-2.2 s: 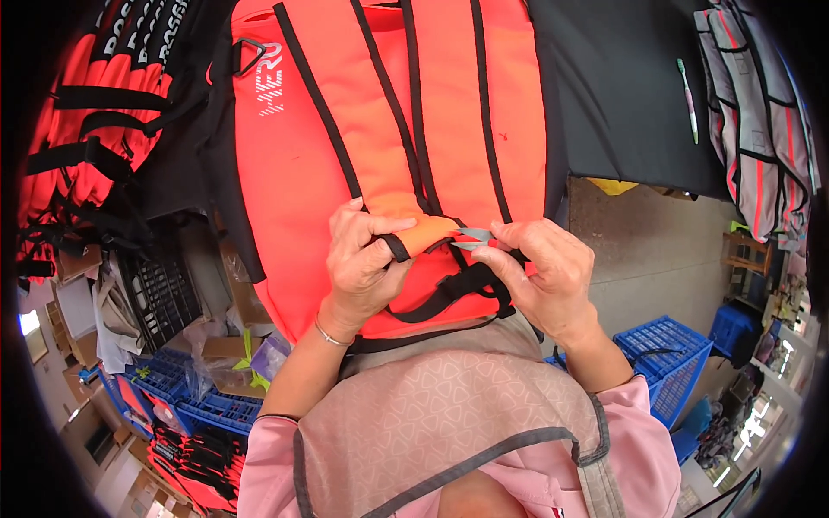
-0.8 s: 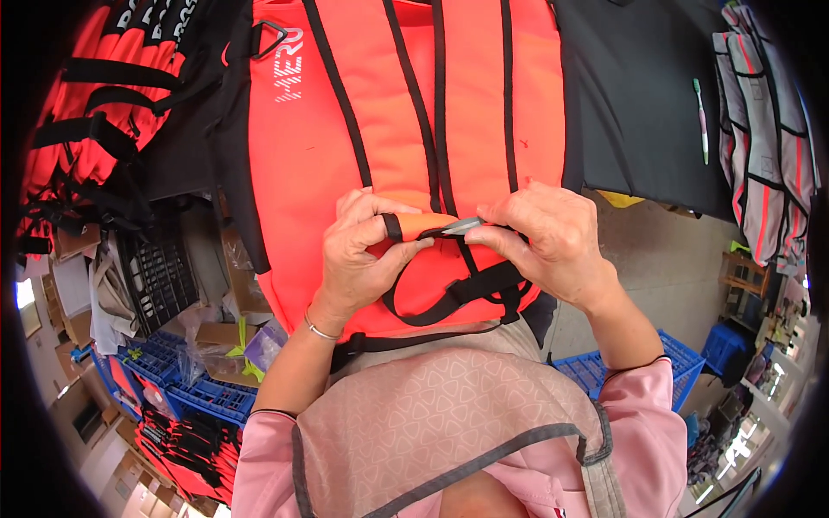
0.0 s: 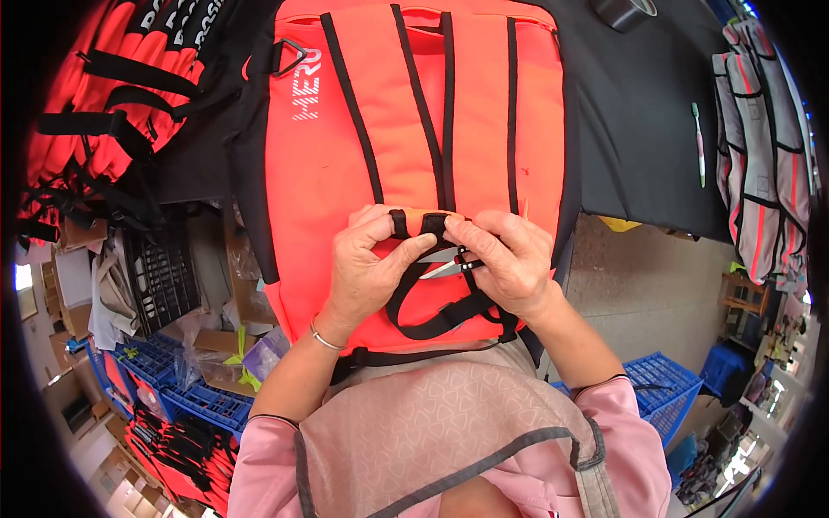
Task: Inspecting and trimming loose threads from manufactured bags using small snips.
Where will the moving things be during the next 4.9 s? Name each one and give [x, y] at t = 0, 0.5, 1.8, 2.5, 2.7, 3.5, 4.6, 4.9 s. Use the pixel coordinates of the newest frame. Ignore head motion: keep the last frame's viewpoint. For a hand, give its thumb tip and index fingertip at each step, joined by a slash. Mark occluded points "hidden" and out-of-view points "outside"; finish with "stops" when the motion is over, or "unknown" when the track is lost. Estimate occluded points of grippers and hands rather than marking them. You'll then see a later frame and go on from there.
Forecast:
neon red HERO backpack: [412, 162] [410, 162] [410, 166] [406, 173] [398, 170] [402, 153] [378, 174] [385, 181]
black thread snips with orange cord: [456, 262] [463, 257] [479, 301] [491, 163] [498, 169] hidden [390, 12] [398, 5]
left hand: [430, 241]/[425, 224] [431, 225]/[430, 213] [420, 203]/[424, 200] [435, 241]/[420, 244] [410, 255]/[405, 265] [410, 55]/outside [307, 271]/[298, 240] [324, 274]/[291, 252]
right hand: [469, 242]/[455, 218] [479, 229]/[466, 215] [458, 315]/[458, 298] [468, 183]/[467, 189] [456, 201]/[456, 201] outside [357, 23]/[381, 6] [366, 10]/[387, 5]

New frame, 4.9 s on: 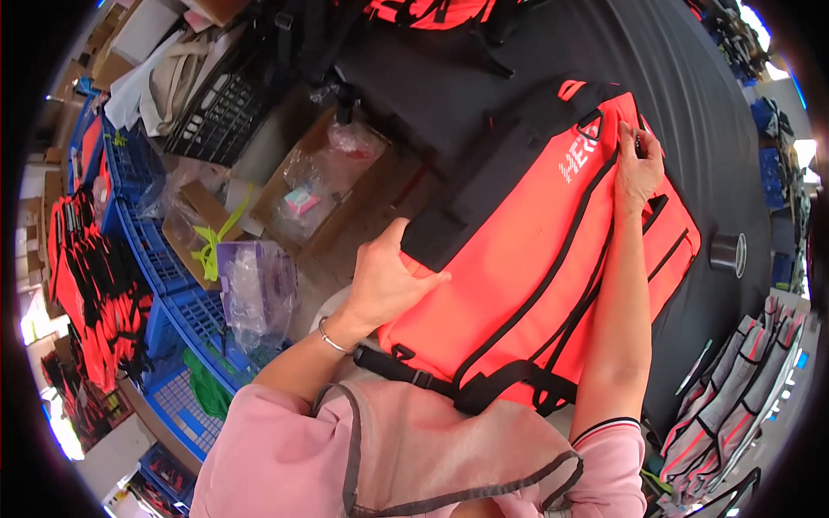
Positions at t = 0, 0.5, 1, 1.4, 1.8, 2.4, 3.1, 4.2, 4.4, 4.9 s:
neon red HERO backpack: [544, 253] [551, 266] [537, 266] [537, 264] [537, 265] [540, 263] [559, 253] [544, 246] [532, 241] [523, 217]
black thread snips with orange cord: [639, 142] [648, 147] [492, 218] [423, 232] [402, 224] [464, 147] [560, 162] [593, 212] [727, 296] [685, 305]
left hand: [442, 277]/[423, 231] [442, 284]/[434, 247] [403, 251]/[406, 226] [396, 239]/[391, 238] [397, 239]/[397, 238] [421, 260]/[422, 228] [436, 279]/[429, 245] [411, 269]/[404, 232] [404, 249]/[388, 193] [434, 165]/[437, 106]
right hand: [622, 123]/[630, 131] [630, 129]/[645, 135] [492, 228]/[505, 188] [437, 240]/[457, 227] [430, 224]/[435, 213] [458, 171]/[477, 127] [503, 170]/[560, 148] [580, 214]/[585, 184] [709, 278]/[710, 255] [685, 314]/[697, 312]

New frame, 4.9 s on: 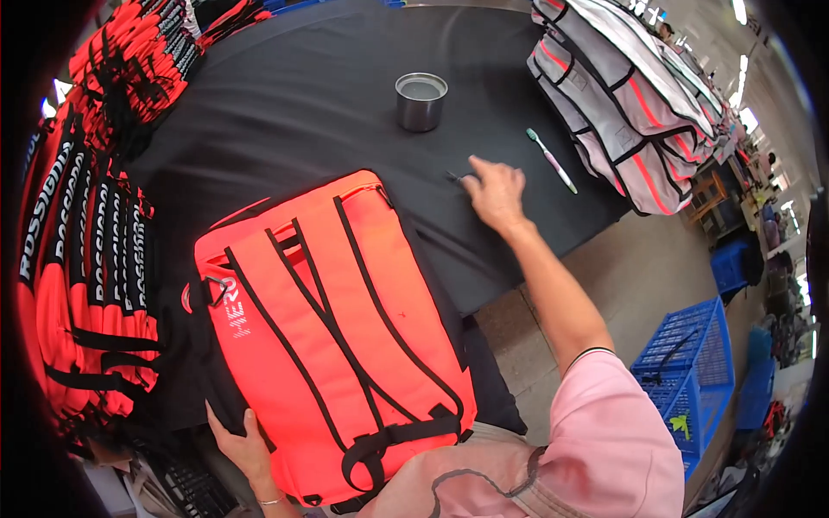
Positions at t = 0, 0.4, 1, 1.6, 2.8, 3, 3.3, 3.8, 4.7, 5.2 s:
neon red HERO backpack: [334, 330] [306, 333] [299, 329] [299, 329] [301, 343] [302, 343] [303, 345] [300, 341] [300, 351] [300, 350]
black thread snips with orange cord: [464, 179] [483, 176] stops
green and white toothbrush: [553, 161] [562, 155] [463, 86] [461, 90] [396, 232] [391, 235] [397, 240] [361, 234] [294, 245] [313, 251]
left hand: [245, 413]/[207, 396] [195, 381]/[165, 347] [314, 258]/[285, 206] [350, 286]/[330, 237] [360, 294]/[358, 266] [360, 293]/[358, 267] [361, 295]/[358, 269] [361, 295]/[359, 269] [292, 314]/[273, 282] [293, 315]/[273, 284]
right hand: [480, 175]/[484, 155] [563, 167]/[568, 161] [481, 88]/[478, 86] [476, 99]/[473, 99] [429, 229]/[421, 222] [427, 232]/[423, 228] [433, 229]/[430, 228] [388, 229]/[385, 227] [329, 235]/[324, 230] [346, 242]/[343, 237]

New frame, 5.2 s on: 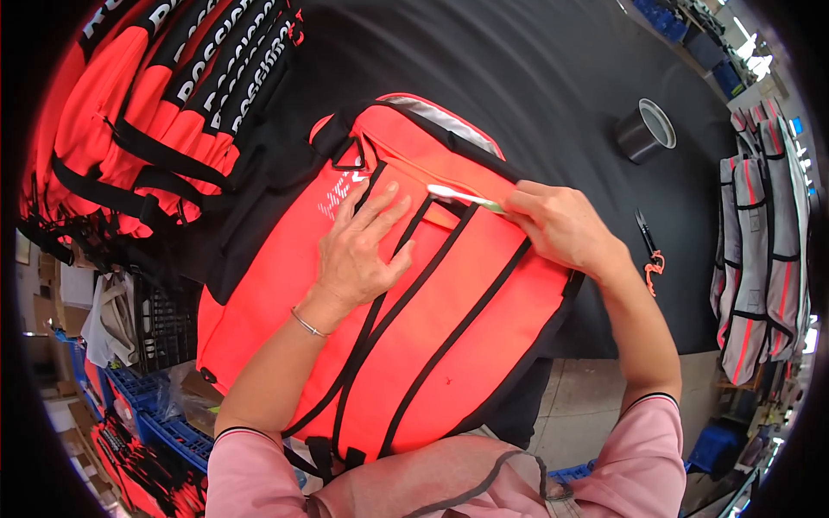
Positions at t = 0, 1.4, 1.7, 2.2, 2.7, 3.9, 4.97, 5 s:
neon red HERO backpack: [389, 285] [404, 284] [413, 286] [395, 304] [444, 422] [403, 271] [396, 314] [396, 314]
green and white toothbrush: [482, 202] [585, 162] [692, 265] [699, 292] stops
left hand: [404, 244]/[406, 201] [377, 241]/[379, 205] [363, 203]/[364, 173] [292, 193]/[259, 180] unknown
right hand: [514, 214]/[514, 206] [606, 199]/[607, 188] [693, 283]/[698, 274] [529, 304]/[538, 292] unknown

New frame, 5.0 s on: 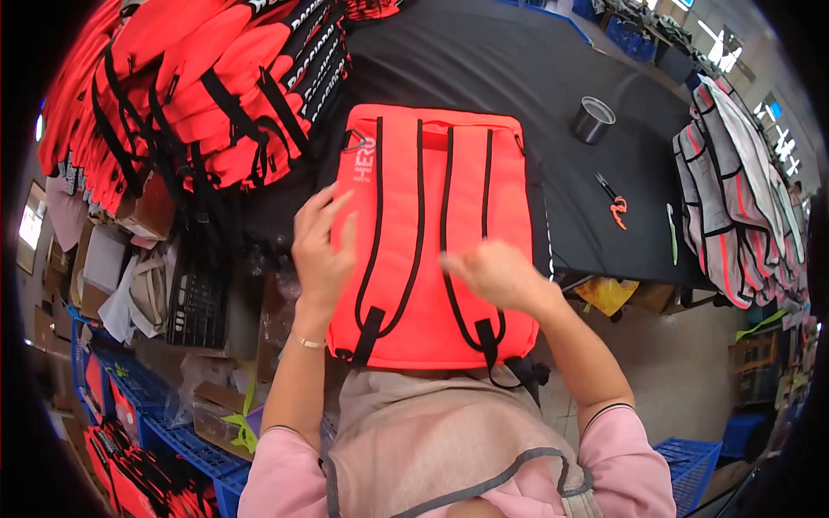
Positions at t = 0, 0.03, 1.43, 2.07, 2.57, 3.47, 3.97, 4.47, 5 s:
neon red HERO backpack: [434, 233] [434, 233] [431, 235] hidden [163, 26] hidden hidden hidden [156, 8]
pale grey inside-out bag with black trim: [742, 175] [742, 175] [742, 175] [742, 175] [742, 175] [742, 175] [758, 148] [764, 89] [536, 30]
left hand: [349, 218]/[347, 192] [366, 202]/[362, 174] [354, 335]/[334, 306] unknown
right hand: [444, 268]/[457, 269] [447, 243]/[458, 242] [522, 267]/[553, 227] outside outside [703, 112]/[717, 116] [780, 182]/[780, 182] unknown

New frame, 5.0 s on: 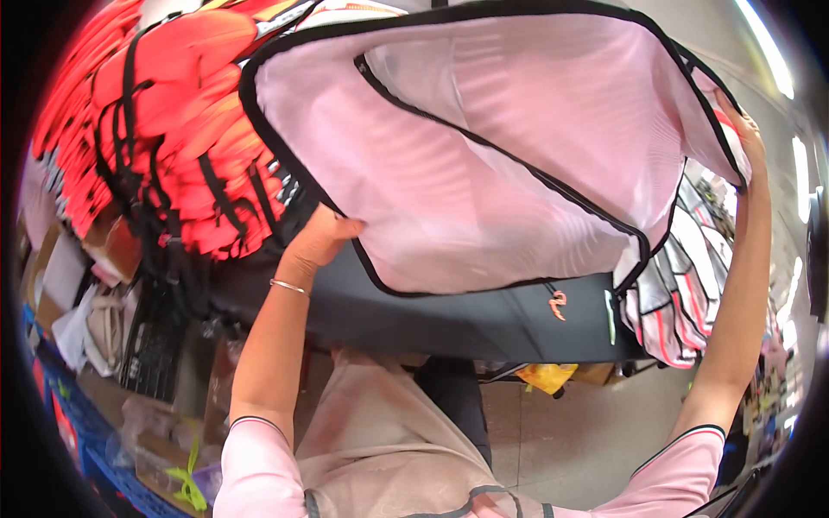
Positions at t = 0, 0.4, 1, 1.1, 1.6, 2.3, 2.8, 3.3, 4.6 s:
black thread snips with orange cord: [552, 290] [552, 290] [552, 290] [552, 290] [539, 283] [397, 298] [393, 218] [476, 201] [359, 370]
pale grey inside-out bag with black trim: [486, 155] [433, 229] [393, 250] [382, 259] [382, 261] [370, 257] [372, 229] [364, 236] [413, 278]
left hand: [362, 223]/[362, 175] [318, 275]/[331, 254] [326, 329]/[336, 303] [320, 344]/[340, 313] [306, 334]/[325, 297] [395, 356]/[373, 341] [417, 289]/[374, 279] [352, 333]/[336, 322] [318, 287]/[339, 300]
right hand: [718, 95]/[708, 96] [615, 117]/[599, 105] [517, 152]/[489, 140] [505, 191]/[488, 186] [541, 292]/[545, 287] [399, 308]/[401, 299] [387, 238]/[393, 230] [456, 227]/[464, 221] [374, 363]/[365, 355]

